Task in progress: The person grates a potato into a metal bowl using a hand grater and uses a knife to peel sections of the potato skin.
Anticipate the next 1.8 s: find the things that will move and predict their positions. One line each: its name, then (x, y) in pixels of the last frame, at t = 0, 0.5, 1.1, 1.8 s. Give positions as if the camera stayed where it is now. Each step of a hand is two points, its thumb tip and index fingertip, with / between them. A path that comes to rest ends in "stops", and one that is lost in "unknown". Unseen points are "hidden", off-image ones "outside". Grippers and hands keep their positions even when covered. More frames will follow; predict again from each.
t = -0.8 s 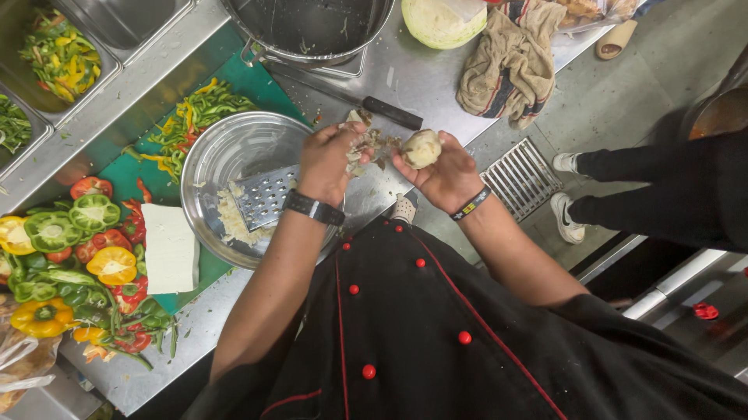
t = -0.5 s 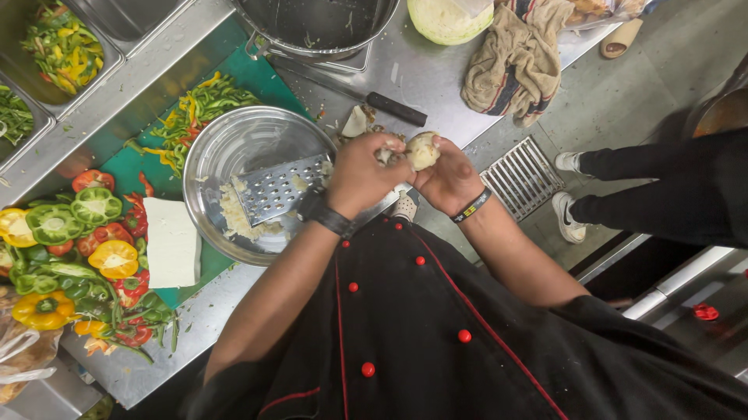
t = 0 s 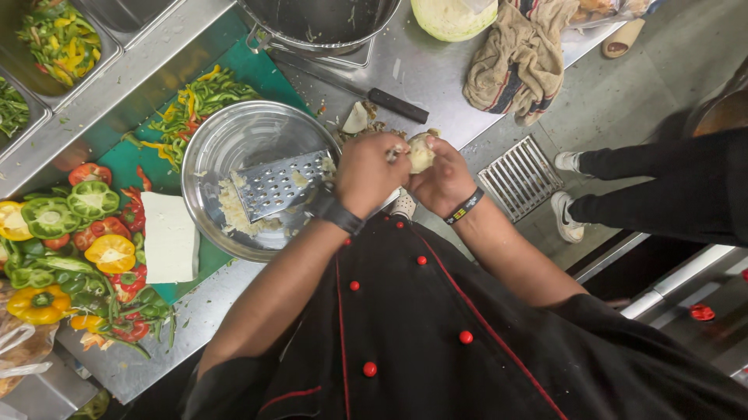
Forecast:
bunch of potato peel scraps: (393, 154) (381, 157) (365, 150) (382, 145)
left hand: (400, 152)/(399, 144) (405, 168)/(395, 161) (392, 154)/(394, 146) (405, 153)/(400, 144)
right hand: (427, 138)/(416, 136) (421, 162)/(419, 132) (439, 138)/(421, 124) (423, 177)/(413, 175)

